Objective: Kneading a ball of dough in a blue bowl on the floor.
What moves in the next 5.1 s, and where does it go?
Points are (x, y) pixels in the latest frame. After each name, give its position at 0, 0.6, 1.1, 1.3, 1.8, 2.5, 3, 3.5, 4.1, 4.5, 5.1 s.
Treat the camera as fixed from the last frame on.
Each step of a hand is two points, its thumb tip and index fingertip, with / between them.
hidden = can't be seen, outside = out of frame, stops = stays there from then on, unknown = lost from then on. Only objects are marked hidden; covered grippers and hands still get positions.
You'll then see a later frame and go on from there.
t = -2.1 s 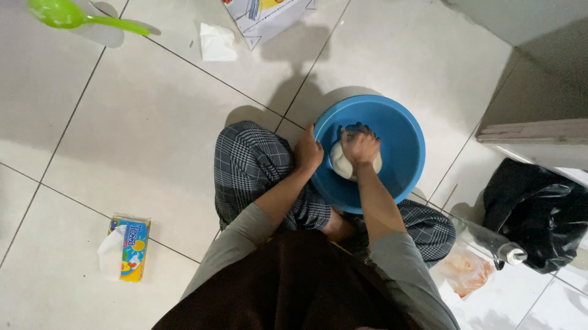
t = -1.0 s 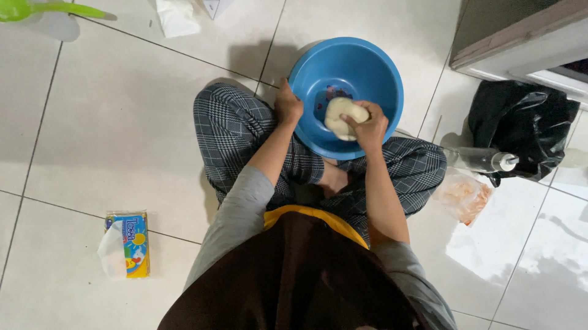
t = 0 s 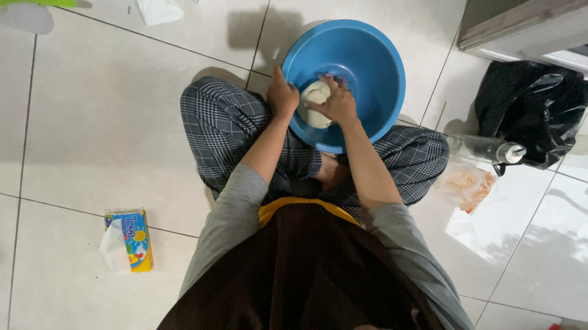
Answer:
ball of white dough: (319, 104) (351, 77) (331, 92) (330, 91) (331, 111) (329, 110) (335, 92) (335, 97) (332, 123) (343, 83) (326, 98)
left hand: (289, 82)/(276, 67) (289, 81)/(286, 68) (287, 83)/(283, 67) (289, 84)/(283, 69) (294, 68)/(281, 52) (301, 65)/(286, 57) (298, 70)/(286, 62) (295, 74)/(283, 60) (291, 75)/(283, 56) stops
right hand: (303, 104)/(321, 76) (346, 91)/(363, 73) (341, 108)/(334, 99) (361, 61)/(361, 58) (309, 108)/(322, 101) (309, 102)/(320, 91) (325, 66)/(335, 65) (326, 70)/(334, 69) (332, 129)/(341, 112) (337, 118)/(338, 100) (362, 75)/(352, 79)

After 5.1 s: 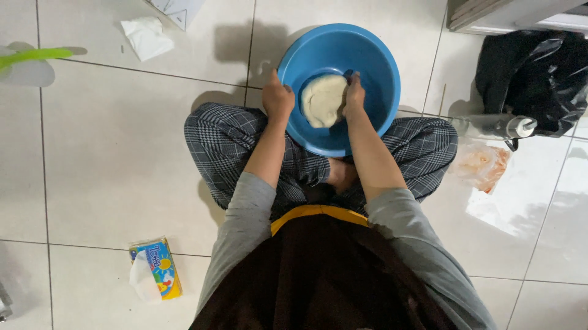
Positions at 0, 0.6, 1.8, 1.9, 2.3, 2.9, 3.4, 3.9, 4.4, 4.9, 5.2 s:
ball of white dough: (324, 100) (309, 113) (322, 106) (322, 104) (328, 92) (326, 121) (321, 103) (323, 111) (330, 107) (322, 117) (322, 107)
left hand: (284, 84)/(271, 70) (288, 71)/(280, 74) (292, 80)/(277, 81) (292, 82)/(276, 81) (292, 77)/(280, 78) (289, 80)/(271, 77) (290, 79)/(275, 75) (290, 81)/(275, 77) (291, 80)/(274, 76) (293, 72)/(278, 74) (293, 72)/(278, 73)
right hand: (357, 71)/(347, 77) (295, 105)/(297, 105) (302, 92)/(315, 90) (305, 89)/(318, 87) (314, 70)/(332, 59) (304, 128)/(303, 123) (356, 91)/(352, 101) (332, 110)/(340, 101) (320, 94)/(324, 86) (299, 124)/(301, 100) (298, 102)/(303, 90)

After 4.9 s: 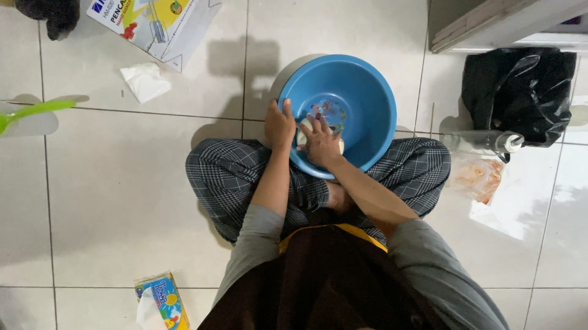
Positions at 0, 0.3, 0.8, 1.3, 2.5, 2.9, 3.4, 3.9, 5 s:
blue plastic bowl: (337, 116) (337, 114) (336, 115) (338, 111) (329, 105) (329, 105) (333, 108) (328, 106) (323, 103)
ball of white dough: (319, 139) (318, 130) (318, 122) (321, 115) (327, 143) (326, 135) (325, 128) (326, 127) (321, 125)
left hand: (287, 99)/(273, 101) (287, 99)/(273, 100) (290, 105)/(275, 100) (288, 104)/(276, 97) (279, 108)/(263, 100) (283, 105)/(263, 98) (284, 108)/(272, 103) (280, 103)/(263, 96) (276, 103)/(261, 90)
right hand: (297, 147)/(297, 124) (294, 126)/(298, 114) (296, 101)/(305, 99) (304, 84)/(312, 87) (319, 144)/(338, 131) (306, 148)/(316, 126) (303, 121)/(309, 108) (306, 119)/(313, 106) (308, 122)/(318, 111)

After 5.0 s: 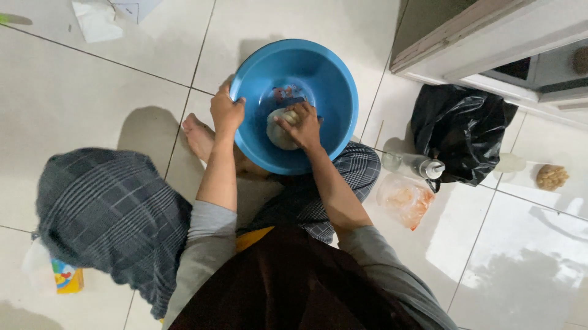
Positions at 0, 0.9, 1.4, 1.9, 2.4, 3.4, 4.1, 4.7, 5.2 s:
blue plastic bowl: (293, 106) (295, 121) (290, 121) (293, 118) (293, 123) (292, 122) stops
ball of white dough: (287, 127) (290, 117) (283, 131) (280, 150) (284, 139) (278, 144) (276, 123) (268, 129) (265, 146)
left hand: (245, 95)/(232, 79) (245, 118)/(239, 119) (238, 116)/(224, 98) (243, 97)/(230, 81) (252, 93)/(234, 87) (244, 97)/(233, 81) (245, 96)/(234, 82) (243, 91)/(235, 87) (241, 86)/(238, 90)
right hand: (274, 122)/(286, 114) (268, 97)/(276, 90) (263, 114)/(268, 106) (277, 155)/(278, 138) (263, 133)/(271, 121) (271, 146)/(274, 126) (282, 134)/(288, 135) (251, 101)/(272, 120) (258, 156)/(268, 133)

